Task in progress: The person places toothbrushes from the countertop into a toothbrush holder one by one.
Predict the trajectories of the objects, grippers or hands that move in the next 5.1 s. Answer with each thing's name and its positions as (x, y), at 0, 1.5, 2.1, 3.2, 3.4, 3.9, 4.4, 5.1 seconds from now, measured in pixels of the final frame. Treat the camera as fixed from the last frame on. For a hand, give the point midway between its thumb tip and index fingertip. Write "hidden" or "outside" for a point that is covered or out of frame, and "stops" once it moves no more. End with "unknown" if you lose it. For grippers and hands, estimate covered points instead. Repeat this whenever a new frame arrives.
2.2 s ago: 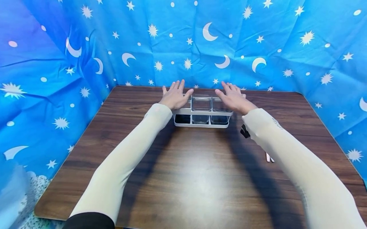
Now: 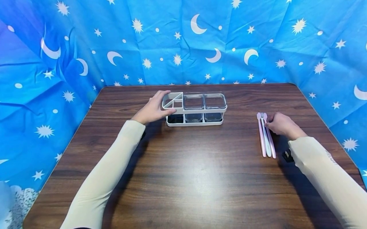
pink toothbrush: (270, 136) (272, 129) (269, 115) (242, 96) (238, 92) (220, 86) (206, 89) (181, 93)
right hand: (266, 127) (269, 118) (269, 102) (241, 88) (238, 85) (222, 79) (208, 84) (182, 88)

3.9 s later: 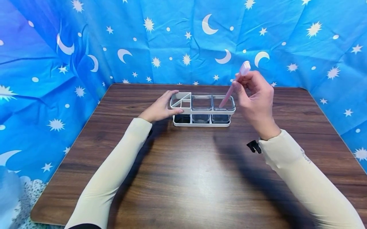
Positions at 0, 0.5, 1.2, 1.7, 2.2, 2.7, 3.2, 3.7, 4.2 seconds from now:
pink toothbrush: (232, 87) (218, 90) (193, 93) (187, 94) (184, 99) (184, 102) stops
right hand: (234, 81) (219, 85) (192, 88) (184, 89) (181, 92) (180, 97) (179, 99) (178, 99) (179, 102)

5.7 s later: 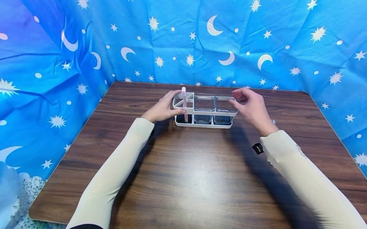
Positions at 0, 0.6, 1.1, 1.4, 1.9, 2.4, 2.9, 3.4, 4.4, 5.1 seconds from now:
white toothbrush: (275, 142) (275, 142) (275, 142) (275, 142) (275, 142) (276, 143) (276, 143) (279, 142) (273, 118) (256, 102)
right hand: (230, 97) (251, 105) (262, 111) (265, 119) (269, 127) (273, 132) (274, 133) (275, 134) (274, 105) (257, 93)

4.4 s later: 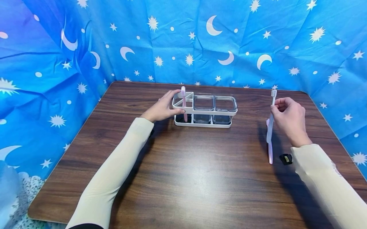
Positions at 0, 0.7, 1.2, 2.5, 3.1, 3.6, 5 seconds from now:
white toothbrush: (271, 118) (254, 103) (240, 95) (199, 93) (192, 99) (190, 103) (191, 104)
right hand: (273, 105) (256, 93) (243, 86) (200, 88) (191, 94) (188, 99) (189, 104)

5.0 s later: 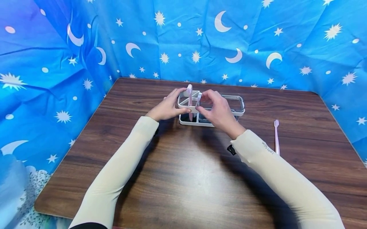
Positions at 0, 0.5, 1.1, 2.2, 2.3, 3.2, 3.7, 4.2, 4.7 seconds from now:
pink toothbrush: (277, 141) (277, 141) (277, 141) (277, 141) (277, 141) (277, 141) (291, 143) (294, 139) (300, 130)
right hand: (196, 103) (212, 102) (230, 98) (269, 110) (270, 112) (277, 132) (275, 134) (275, 133) (278, 121)

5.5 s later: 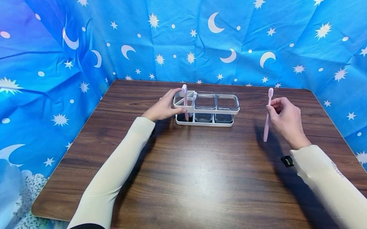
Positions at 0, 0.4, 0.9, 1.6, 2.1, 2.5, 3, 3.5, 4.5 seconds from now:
pink toothbrush: (268, 115) (263, 110) (256, 103) (244, 93) (234, 89) (219, 86) (204, 88) (192, 100) (190, 104)
right hand: (269, 105) (264, 100) (258, 95) (246, 85) (237, 81) (222, 80) (205, 85) (191, 94) (190, 101)

